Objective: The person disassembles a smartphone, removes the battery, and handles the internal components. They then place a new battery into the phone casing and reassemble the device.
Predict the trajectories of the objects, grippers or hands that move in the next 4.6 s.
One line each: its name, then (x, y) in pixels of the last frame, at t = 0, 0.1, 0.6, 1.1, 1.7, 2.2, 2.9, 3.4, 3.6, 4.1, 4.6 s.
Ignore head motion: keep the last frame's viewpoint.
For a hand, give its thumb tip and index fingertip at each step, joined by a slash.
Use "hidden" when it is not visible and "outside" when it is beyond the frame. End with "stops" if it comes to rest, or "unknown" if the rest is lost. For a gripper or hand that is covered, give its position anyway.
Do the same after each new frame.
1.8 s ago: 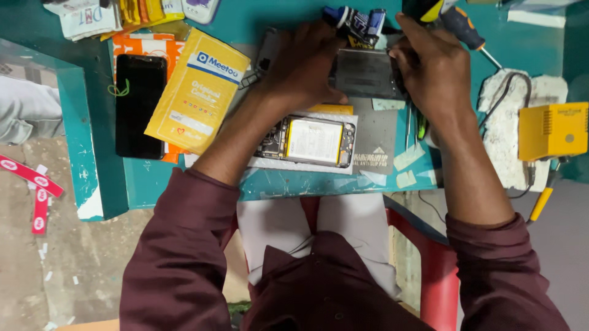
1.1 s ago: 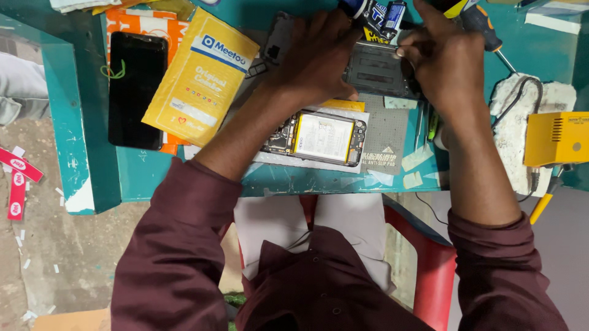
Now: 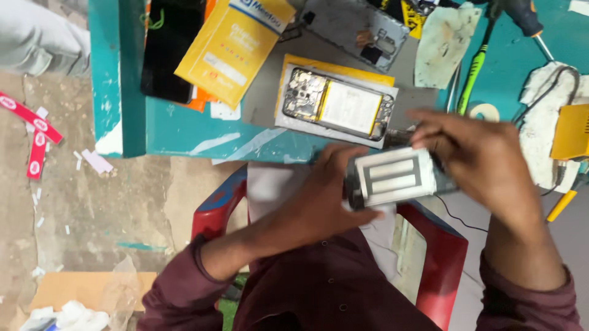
dark phone back housing with striped silver lining: (403, 176) (383, 207) (357, 241) (351, 238) (352, 193) (357, 196) (360, 197) (364, 222) (363, 220) (363, 216) (367, 224)
left hand: (382, 215)/(367, 143) (366, 235)/(356, 183) (341, 244)/(341, 243) (336, 238)/(345, 235) (342, 209)/(343, 197) (346, 208)/(353, 193) (341, 216)/(351, 199) (348, 233)/(354, 222) (346, 232)/(353, 218) (345, 228)/(353, 209) (346, 234)/(354, 215)
right hand: (426, 137)/(411, 114) (403, 174)/(384, 150) (367, 218)/(344, 190) (364, 215)/(332, 191) (362, 178)/(351, 180) (384, 180)/(359, 170) (412, 191)/(409, 186) (439, 190)/(439, 188) (432, 166)/(434, 161) (420, 117)/(420, 110) (413, 130)/(399, 117)

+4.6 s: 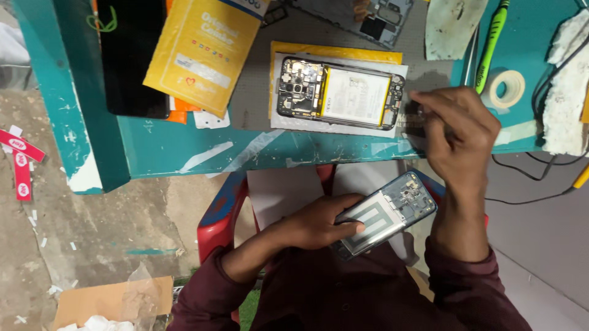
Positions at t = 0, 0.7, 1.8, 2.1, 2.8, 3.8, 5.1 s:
dark phone back housing with striped silver lining: (383, 214) (371, 199) (369, 202) (375, 201) (372, 211) (395, 202) (368, 207)
left hand: (361, 229)/(367, 204) (348, 222)/(354, 200) (351, 219)/(361, 187) (347, 221)/(367, 183) (350, 226)/(360, 184) (355, 218)/(357, 193) (350, 217)/(356, 194)
right hand: (436, 112)/(421, 99) (435, 120)/(433, 120) (404, 186)/(402, 181) (416, 176)/(403, 163) (384, 180)/(367, 170) (406, 163)/(401, 152) (367, 180)/(354, 163)

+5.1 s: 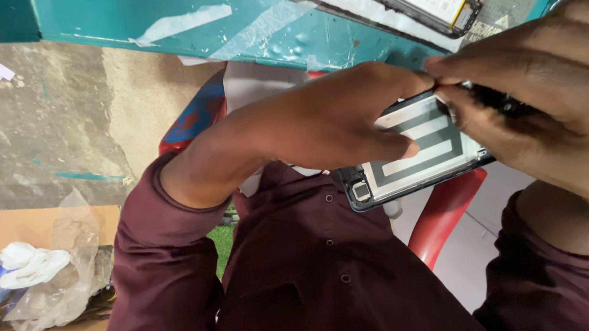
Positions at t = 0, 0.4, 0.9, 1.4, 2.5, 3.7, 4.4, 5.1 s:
dark phone back housing with striped silver lining: (437, 138) (435, 135) (431, 136) (430, 137) (422, 133) (569, 30) outside outside
left hand: (410, 149)/(417, 120) (408, 153)/(403, 125) (405, 154)/(425, 122) (404, 154)/(415, 125) (398, 147)/(417, 118) (500, 48)/(489, 66) (416, 112)/(432, 123) (403, 50)/(415, 13)
right hand: (439, 102)/(437, 70) (434, 107)/(433, 67) (458, 103)/(455, 57) (446, 97)/(450, 56) (440, 81)/(451, 45) outside outside (419, 70)/(458, 29)

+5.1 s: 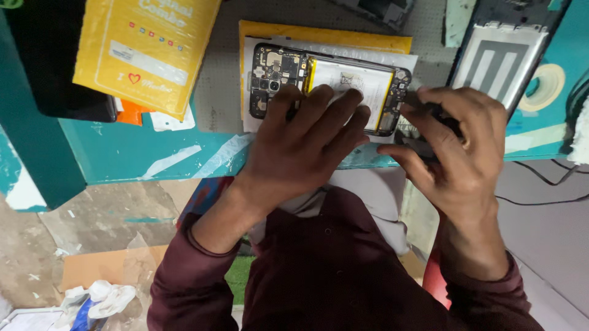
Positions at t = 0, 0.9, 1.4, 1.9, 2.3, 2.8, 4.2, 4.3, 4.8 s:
left hand: (355, 139)/(358, 111) (342, 125)/(343, 102) (345, 126)/(344, 102) (346, 124)/(346, 99) (345, 126)/(346, 102) (341, 132)/(347, 112) (344, 143)/(358, 112) stops
right hand: (377, 150)/(409, 113) (368, 142)/(397, 116) (369, 141)/(399, 104) (370, 144)/(392, 108) (375, 144)/(405, 105) (377, 148)/(407, 113) (372, 146)/(397, 107) (370, 147)/(396, 108) (368, 149)/(398, 115)

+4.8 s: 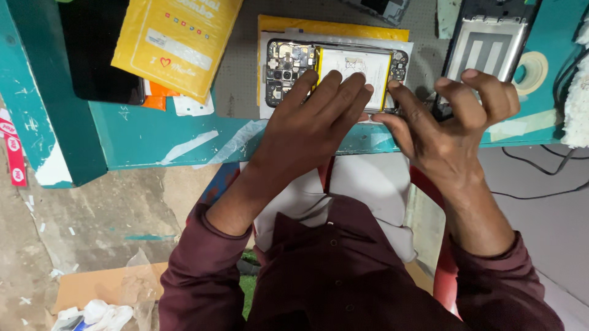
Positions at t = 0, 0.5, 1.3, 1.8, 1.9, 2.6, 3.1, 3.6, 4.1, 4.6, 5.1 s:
left hand: (351, 117)/(364, 84) (367, 119)/(365, 88) (367, 120)/(366, 91) (365, 118)/(367, 92) (366, 117)/(368, 91) (361, 121)/(368, 98) (363, 122)/(369, 97) (359, 121)/(370, 97) (354, 124)/(374, 102) (356, 121)/(374, 98) (359, 118)/(377, 96)
right hand: (372, 128)/(396, 95) (398, 77)/(414, 69) (394, 82)/(399, 70) (391, 74)/(400, 61) (390, 75)/(400, 63) (390, 79)/(396, 74) (389, 81)/(398, 72) (384, 87)/(394, 75) (387, 83)/(396, 76) (388, 87)/(397, 76) (393, 89)/(402, 69)

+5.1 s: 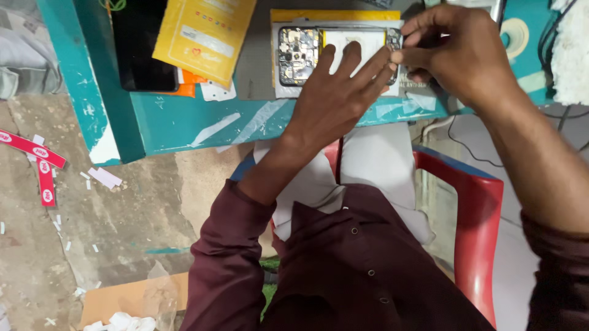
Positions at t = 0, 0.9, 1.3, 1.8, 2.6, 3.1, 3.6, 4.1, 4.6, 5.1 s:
left hand: (372, 83)/(386, 59) (376, 75)/(373, 44) (375, 77)/(375, 47) (368, 73)/(373, 42) (369, 78)/(368, 50) (374, 85)/(368, 63) (373, 88)/(359, 73) (371, 86)/(359, 73) (371, 87)/(362, 70) (373, 86)/(364, 68)
right hand: (399, 50)/(405, 33) (410, 32)/(386, 19) (406, 26)/(384, 11) (393, 23)/(366, 13) (375, 23)/(346, 17) (363, 17)/(341, 9) (345, 23)/(336, 11) (342, 32)/(332, 16) (359, 25)/(327, 20) (376, 25)/(341, 19)

